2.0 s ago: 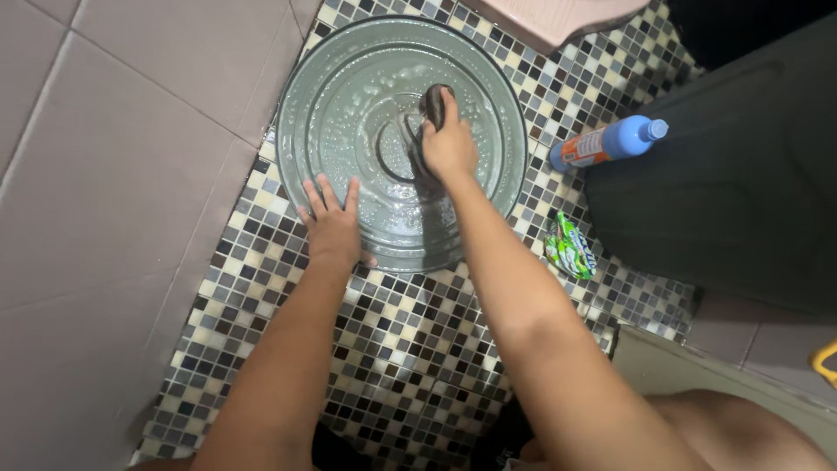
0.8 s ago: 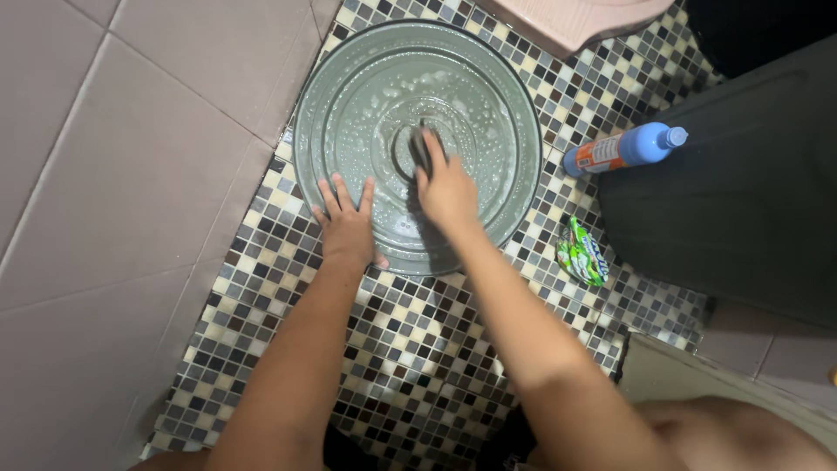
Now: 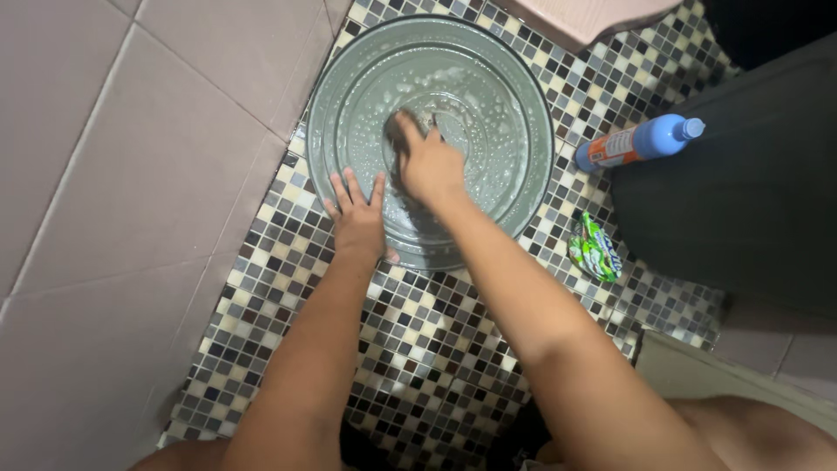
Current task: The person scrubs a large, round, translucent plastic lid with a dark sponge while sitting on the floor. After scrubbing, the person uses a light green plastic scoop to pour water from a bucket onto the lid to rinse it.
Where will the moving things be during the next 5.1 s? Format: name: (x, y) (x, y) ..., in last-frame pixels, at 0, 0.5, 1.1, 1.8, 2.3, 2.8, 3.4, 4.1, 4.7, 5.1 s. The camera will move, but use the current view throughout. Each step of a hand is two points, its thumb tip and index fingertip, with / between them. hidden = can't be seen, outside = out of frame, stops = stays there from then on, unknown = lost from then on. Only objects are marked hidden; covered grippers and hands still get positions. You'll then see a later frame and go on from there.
round gray-green plastic lid: (430, 143) (428, 146) (428, 149) (422, 167) (416, 164) (416, 158) (443, 169) (448, 169) (448, 169) (435, 153)
dark scrub brush with yellow bristles: (399, 135) (498, 185) (473, 214) (536, 183) (335, 81) (301, 131) (408, 224) (434, 127) (507, 164) (467, 121)
left hand: (395, 263)/(379, 173) (391, 266)/(375, 176) (397, 270)/(379, 176) (395, 261)/(381, 179) (391, 259)/(383, 177) (386, 249)/(360, 196) (378, 259)/(357, 181) (381, 263)/(360, 180) (384, 260)/(361, 180) (389, 254)/(351, 176)
right hand: (401, 157)/(400, 114) (486, 197)/(512, 165) (474, 228)/(486, 193) (515, 190)/(562, 174) (339, 108)/(339, 56) (315, 161)/(293, 115) (419, 242)/(414, 203) (430, 148)/(441, 108) (491, 165)/(520, 138) (458, 141)/(476, 102)

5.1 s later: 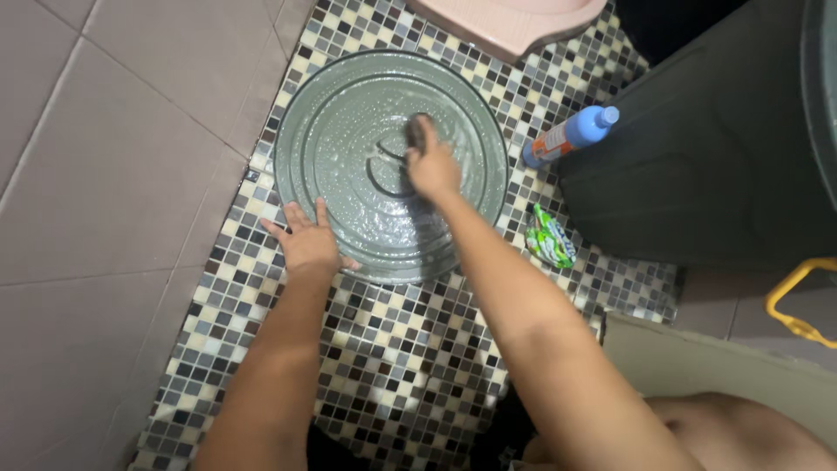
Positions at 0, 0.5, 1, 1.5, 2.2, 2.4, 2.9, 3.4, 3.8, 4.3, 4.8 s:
round gray-green plastic lid: (391, 167) (389, 167) (408, 168) (410, 178) (405, 172) (404, 174) (400, 171) (396, 168) (392, 166) (397, 167) (404, 166)
dark scrub brush with yellow bristles: (417, 136) (440, 139) (373, 162) (444, 216) (486, 191) (442, 171) (372, 159) (372, 154) (432, 137) (446, 189) (475, 222)
left hand: (357, 267)/(314, 197) (354, 266)/(311, 194) (369, 272)/(329, 199) (372, 279)/(347, 198) (373, 282)/(371, 198) (375, 284)/(372, 200) (376, 282)/(371, 198) (372, 282)/(368, 197) (374, 280)/(369, 197) (381, 282)/(373, 197) (387, 276)/(360, 196)
right hand: (412, 155)/(424, 118) (428, 145)/(450, 120) (369, 183)/(370, 142) (430, 229)/(453, 197) (482, 202)/(506, 171) (433, 188)/(452, 151) (376, 184)/(364, 146) (378, 178)/(361, 143) (423, 148)/(439, 119) (436, 194)/(447, 155) (462, 239)/(471, 202)

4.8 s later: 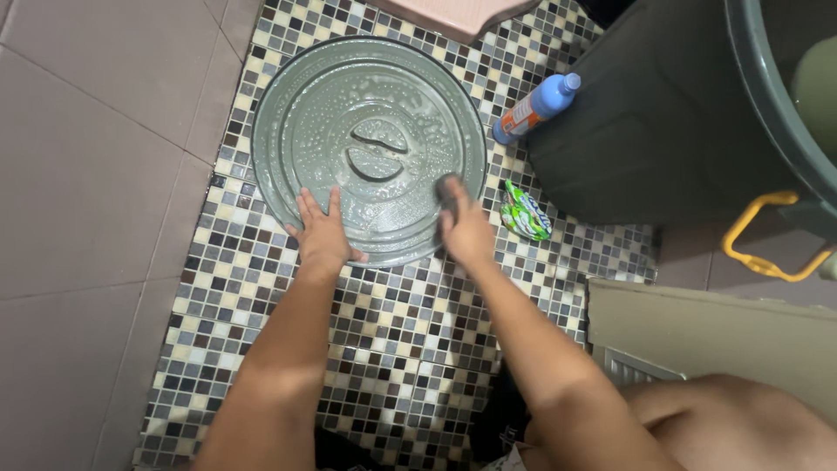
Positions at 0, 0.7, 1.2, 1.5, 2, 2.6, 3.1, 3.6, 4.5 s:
round gray-green plastic lid: (370, 150) (354, 150) (346, 153) (353, 137) (387, 164) stops
dark scrub brush with yellow bristles: (447, 198) (447, 100) (231, 121) (271, 210) (490, 173) (434, 143) (437, 118) (625, 145) outside
light green plastic scoop: (817, 94) (817, 94) (817, 94) (817, 94) (817, 94) (817, 94) (817, 94) (823, 171) (791, 118)
left hand: (367, 262)/(331, 185) (356, 267)/(324, 191) (345, 273)/(326, 213) (295, 234)/(268, 217) (313, 223)/(275, 229) (296, 199)/(268, 196) (447, 107)/(440, 123) (649, 136)/(628, 149) outside
right hand: (436, 216)/(441, 179) (430, 114)/(459, 81) (238, 149)/(218, 101) (281, 238)/(261, 197) (480, 185)/(507, 164) (446, 140)/(430, 141) (470, 132)/(484, 100) outside (796, 188)/(821, 178)

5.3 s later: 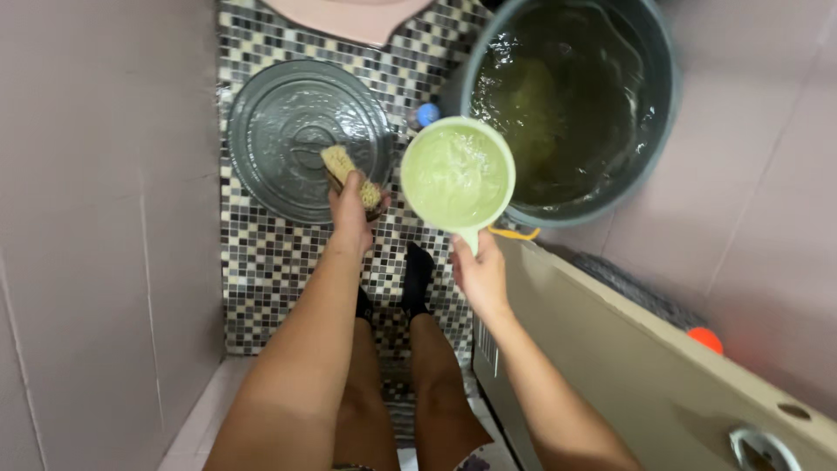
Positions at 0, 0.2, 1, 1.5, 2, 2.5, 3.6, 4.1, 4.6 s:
round gray-green plastic lid: (310, 141) (310, 141) (310, 141) (310, 141) (310, 141) (310, 141) (290, 157) (285, 156) (274, 157)
dark scrub brush with yellow bristles: (352, 179) (322, 192) (313, 195) (322, 197) (356, 183) (397, 207) (395, 203) (402, 212) (402, 212)
light green plastic scoop: (458, 174) (393, 190) (337, 181) (323, 174) (496, 93) (538, 137) (510, 151) stops
left hand: (359, 174)/(360, 176) (311, 182)/(324, 183) (295, 192)/(307, 190) (289, 188)/(308, 184) (338, 183)/(349, 185) (391, 219)/(388, 212) (349, 228)/(339, 216) (335, 234)/(335, 228) (255, 205)/(243, 217)
right hand: (456, 237)/(457, 242) (405, 249)/(416, 247) (354, 243)/(370, 239) (348, 242)/(363, 236) (463, 180)/(477, 168) (513, 196)/(538, 177) (381, 206)/(399, 197) (356, 210)/(360, 207) (333, 209)/(330, 210)

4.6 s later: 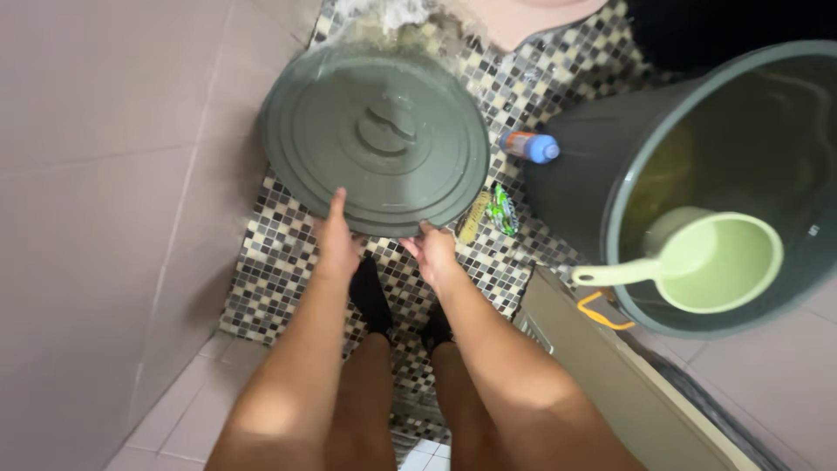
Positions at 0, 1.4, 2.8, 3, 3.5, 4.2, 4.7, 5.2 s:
round gray-green plastic lid: (378, 137) (411, 132) (369, 150) (362, 146) (378, 158) (410, 141) (403, 160) (387, 159)
light green plastic scoop: (713, 260) (723, 208) (471, 160) (447, 171) (798, 240) (676, 341) (619, 296) (409, 211)
left hand: (345, 195)/(323, 199) (377, 220)/(366, 186) (335, 190)/(322, 181) (334, 197)/(321, 187) (348, 216)/(327, 214) (410, 214)/(393, 199) (403, 220)/(379, 209) (380, 214)/(361, 198)
right hand: (425, 221)/(418, 219) (660, 250)/(658, 256) (484, 208)/(499, 201) (467, 223)/(479, 212) (665, 271)/(702, 269) (568, 342)/(567, 328) (548, 305)/(560, 299) (430, 254)/(439, 237)

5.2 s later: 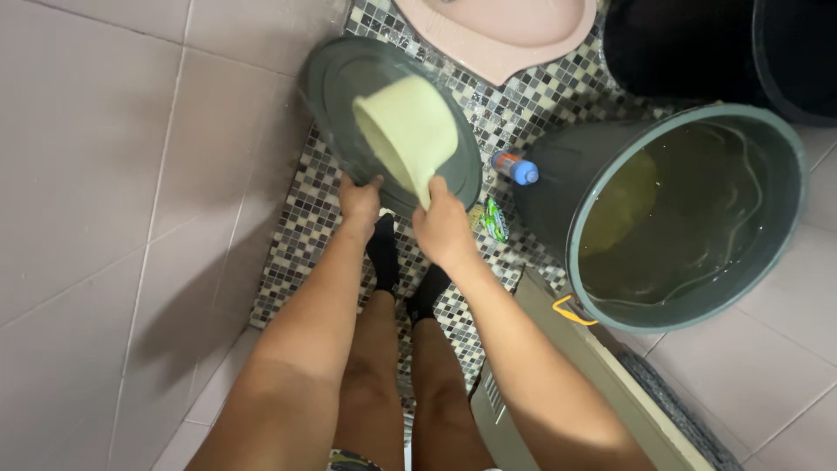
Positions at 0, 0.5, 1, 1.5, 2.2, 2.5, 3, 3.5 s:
round gray-green plastic lid: (388, 126) (367, 126) (407, 159) (383, 149) (388, 170) (405, 152) (415, 132) (429, 137)
light green plastic scoop: (405, 128) (713, 221) (695, 292) (423, 217) (437, 229) (711, 207) (804, 253) (804, 253)
left hand: (380, 176)/(364, 163) (388, 194)/(381, 160) (417, 235)/(440, 214) (388, 234)/(411, 214) (389, 209)/(408, 189) (372, 147)/(367, 142) (362, 141)/(364, 142) (402, 157)/(386, 151)
right hand: (423, 206)/(431, 192) (628, 256)/(656, 251) (614, 289)/(612, 291) (447, 251)/(459, 241) (503, 252)/(512, 244) (635, 241)/(655, 237) (604, 230)/(592, 234) (457, 180)/(433, 176)

